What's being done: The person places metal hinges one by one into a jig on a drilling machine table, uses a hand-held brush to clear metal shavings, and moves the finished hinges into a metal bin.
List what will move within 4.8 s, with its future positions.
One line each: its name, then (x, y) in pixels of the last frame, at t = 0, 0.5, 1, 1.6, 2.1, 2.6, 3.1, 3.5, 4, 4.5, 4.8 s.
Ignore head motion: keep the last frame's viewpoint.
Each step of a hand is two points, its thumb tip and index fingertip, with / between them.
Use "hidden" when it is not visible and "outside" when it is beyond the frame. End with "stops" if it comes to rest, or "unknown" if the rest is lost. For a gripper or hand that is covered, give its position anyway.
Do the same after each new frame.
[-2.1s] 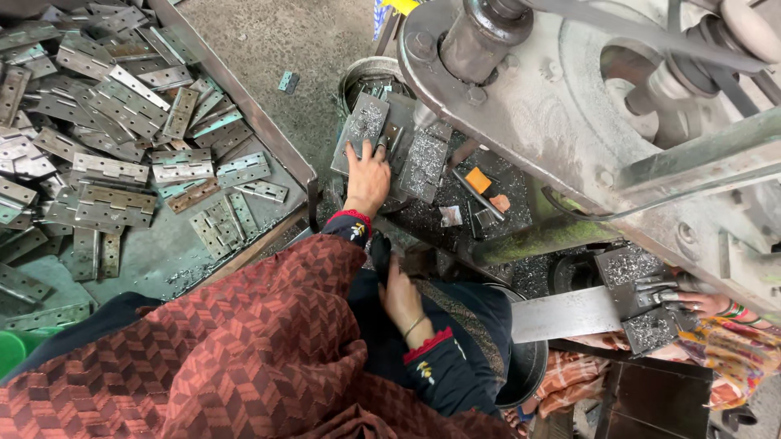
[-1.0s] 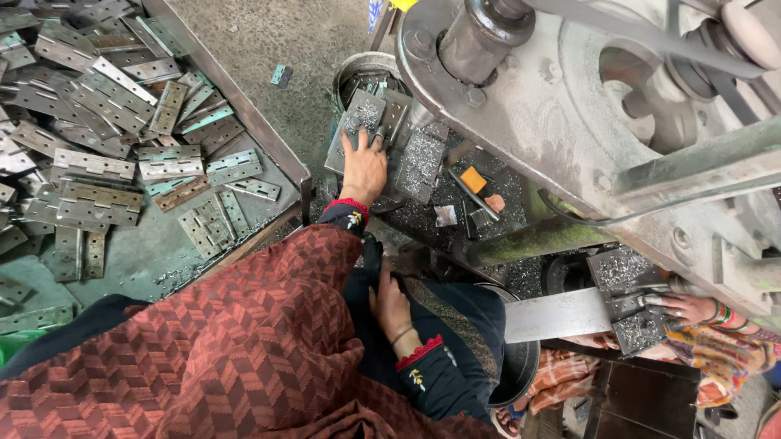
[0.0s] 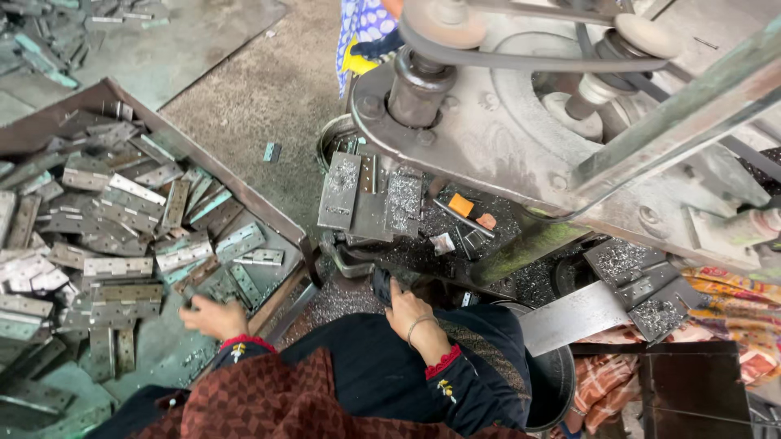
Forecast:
black cloth-wrapped lever handle: (382, 285) (390, 288) (378, 291) (371, 286) (363, 295) (363, 294) (365, 289) (365, 299) (364, 294) (364, 309) (385, 313)
steel hinge: (217, 290) (210, 281) (364, 205) (363, 187) (358, 180) (358, 180) (363, 184) (366, 182) (343, 242) (347, 242) (377, 244)
left hand: (223, 303)/(197, 299) (216, 280)/(191, 274) (379, 250)/(372, 237) (365, 228)/(359, 227) (365, 220)/(361, 219) (364, 216)/(361, 214) (364, 214)/(362, 208) (366, 207)/(364, 201) (360, 252)/(355, 245) (354, 247)/(354, 235) (362, 233)/(366, 223)
right hand: (387, 312)/(395, 277) (387, 315)/(396, 281) (387, 316)/(393, 282) (386, 322)/(396, 283) (384, 325)/(395, 288) (384, 321)/(393, 286) (388, 317)/(396, 281) (382, 333)/(393, 296) (387, 318)/(393, 281) (388, 283)/(399, 258) (407, 238)/(407, 235)

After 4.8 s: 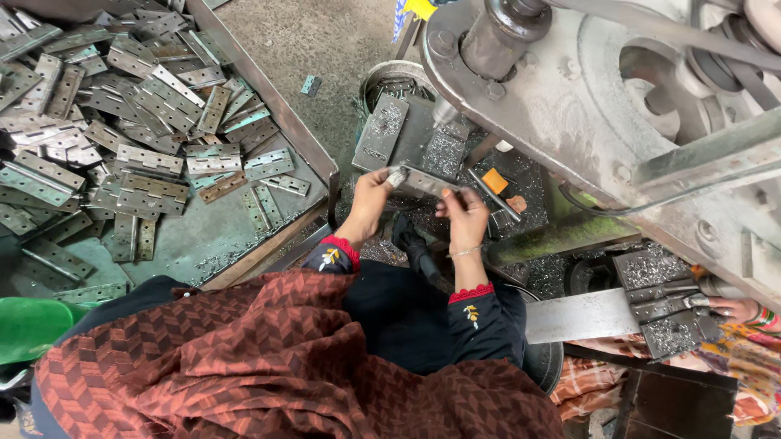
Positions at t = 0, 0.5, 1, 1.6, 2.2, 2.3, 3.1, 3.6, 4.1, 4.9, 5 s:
steel hinge: (423, 185) (346, 193) (325, 217) (322, 233) (326, 235) (320, 220) (320, 232) (318, 225) (322, 228) (319, 230) (318, 233)
left hand: (400, 177)/(406, 168) (351, 214)/(350, 186) (320, 228)/(316, 216) (314, 239)/(309, 229) (319, 236)/(313, 229) (318, 234)/(312, 227) (316, 240)/(308, 232) (316, 233)/(308, 225) (317, 233)/(309, 226) (316, 230)/(307, 219) (312, 222)/(302, 211)
right hand: (443, 193)/(444, 190) (417, 208)/(416, 192) outside outside outside outside outside outside outside outside/(381, 437) outside

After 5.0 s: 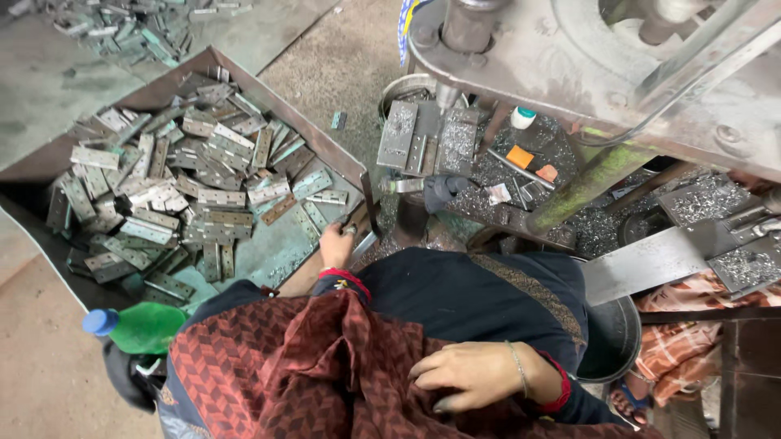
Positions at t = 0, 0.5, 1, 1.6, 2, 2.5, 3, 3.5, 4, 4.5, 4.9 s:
black cloth-wrapped lever handle: (444, 191) (444, 191) (444, 191) (444, 191) (439, 200) (443, 232) (440, 243) (441, 257) (440, 257) (442, 241) (435, 243)
steel hinge: (358, 238) (245, 141) (441, 174) (399, 184) (397, 174) (410, 148) (416, 140) (419, 135) (415, 134) (352, 173) (265, 186)
left hand: (351, 228)/(342, 221) (241, 175)/(252, 161) (428, 200)/(442, 185) (402, 212)/(403, 206) (407, 196)/(406, 179) (416, 177)/(413, 173) (419, 165)/(418, 164) (420, 156)/(418, 154) (421, 163)/(417, 161) (361, 194)/(355, 180) (313, 236)/(299, 224)
right hand: (442, 413)/(416, 390) outside/(317, 424) outside (461, 184)/(454, 172) (445, 189)/(443, 172) (446, 252)/(458, 233) (442, 267)/(456, 243) (440, 281)/(455, 252) (441, 280)/(453, 249) (450, 261)/(451, 241) (445, 262)/(443, 244)

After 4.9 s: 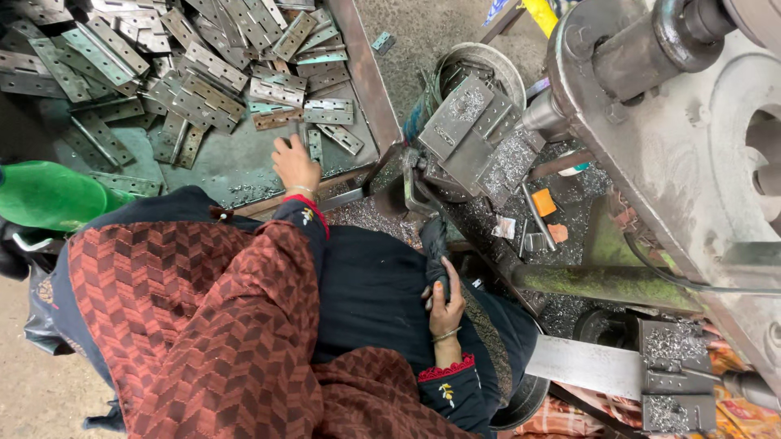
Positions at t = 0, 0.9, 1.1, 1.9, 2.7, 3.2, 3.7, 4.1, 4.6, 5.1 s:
black cloth-wrapped lever handle: (434, 246) (432, 242) (434, 243) (438, 235) (440, 236) (433, 241) (431, 244) (442, 232) (433, 237) (439, 232)
steel hinge: (310, 144) (463, 143) (480, 138) (483, 129) (490, 126) (492, 121) (490, 125) (495, 121) (496, 115) (446, 166)
left hand: (306, 162)/(297, 141) (454, 146)/(441, 120) (455, 163)/(462, 144) (452, 167)/(452, 160) (454, 169)/(454, 162) (462, 158)/(460, 153) (471, 147)/(466, 145) (470, 149)/(466, 145) (471, 142)/(467, 136) (435, 185)/(438, 175)
right hand: (439, 280)/(444, 258) (429, 275)/(441, 255) (432, 275)/(444, 255) (436, 269)/(460, 243) (434, 271)/(461, 244) (427, 278)/(454, 250) (424, 278)/(452, 248) (440, 270)/(464, 241) (427, 274)/(453, 243) (434, 266)/(457, 237)

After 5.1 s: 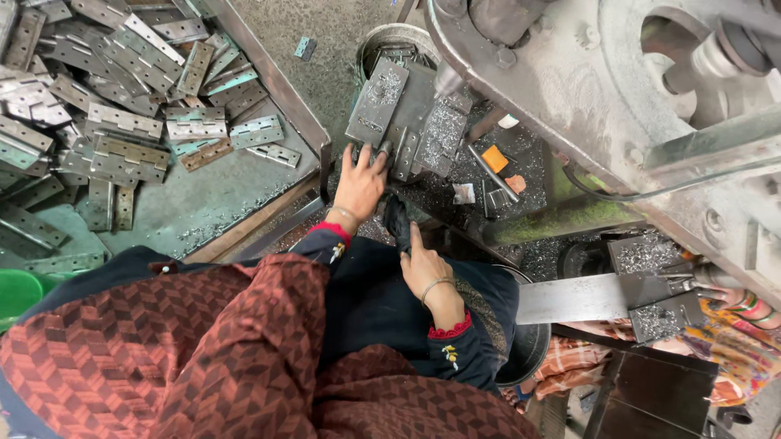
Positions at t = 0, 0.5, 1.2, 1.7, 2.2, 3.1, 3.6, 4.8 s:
black cloth-wrapped lever handle: (398, 222) (405, 224) (406, 220) (394, 230) (395, 226) (390, 237) (389, 234) (401, 221)
steel hinge: (381, 159) (415, 163) (401, 133) (406, 123) (409, 114) (414, 101) (417, 92) (251, 146)
steel hinge: (276, 154) (276, 154) (276, 154) (276, 154) (276, 154) (276, 154) (276, 154) (280, 174)
left hand: (380, 179)/(381, 169) (387, 161)/(387, 154) (389, 163)/(388, 152) (397, 157)/(393, 151) (402, 143)/(398, 139) (405, 134)/(402, 130) (407, 132)/(402, 125) (274, 183)/(279, 169)
right hand: (402, 256)/(416, 221) (440, 186)/(449, 167) (407, 191)/(411, 172) (394, 259)/(413, 221) (396, 252)/(414, 217) (389, 261)/(408, 225) (388, 263)/(408, 227) (404, 244)/(416, 211)

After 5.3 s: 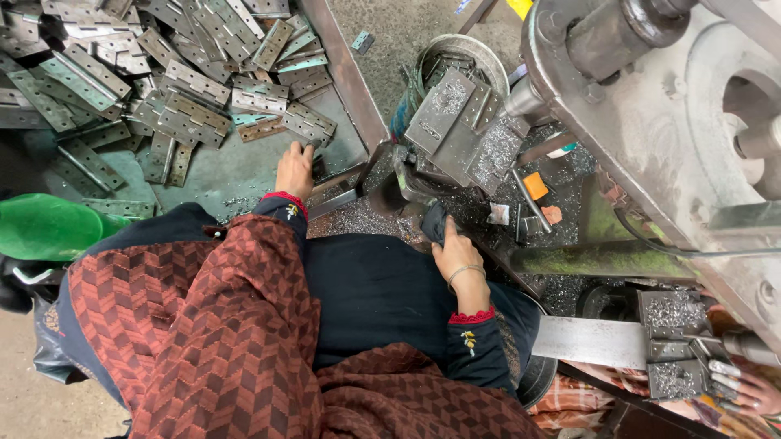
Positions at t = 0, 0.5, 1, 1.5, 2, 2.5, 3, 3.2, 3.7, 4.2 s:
black cloth-wrapped lever handle: (436, 224) (431, 224) (434, 221) (427, 233) (424, 235) (425, 231) (423, 232) (419, 236) (417, 236) (424, 234)
steel hinge: (310, 159) (429, 139) (470, 130) (471, 116) (469, 117) (471, 113) (471, 108) (473, 107) (470, 113) (476, 108)
left hand: (303, 167)/(310, 149) (428, 151)/(420, 132) (437, 177)/(437, 164) (447, 163)/(441, 155) (444, 167)/(439, 159) (447, 164)/(441, 159) (445, 154)/(442, 151) (446, 150)/(442, 148) (447, 140)/(445, 134) (454, 132)/(450, 128)
right hand: (435, 245)/(452, 216) (430, 247)/(448, 217) (432, 247)/(450, 217) (418, 258)/(444, 227) (417, 259)/(443, 227) (419, 257)/(443, 227) (417, 259)/(442, 227) (413, 262)/(440, 232) (411, 261)/(436, 232) (416, 259)/(442, 230)

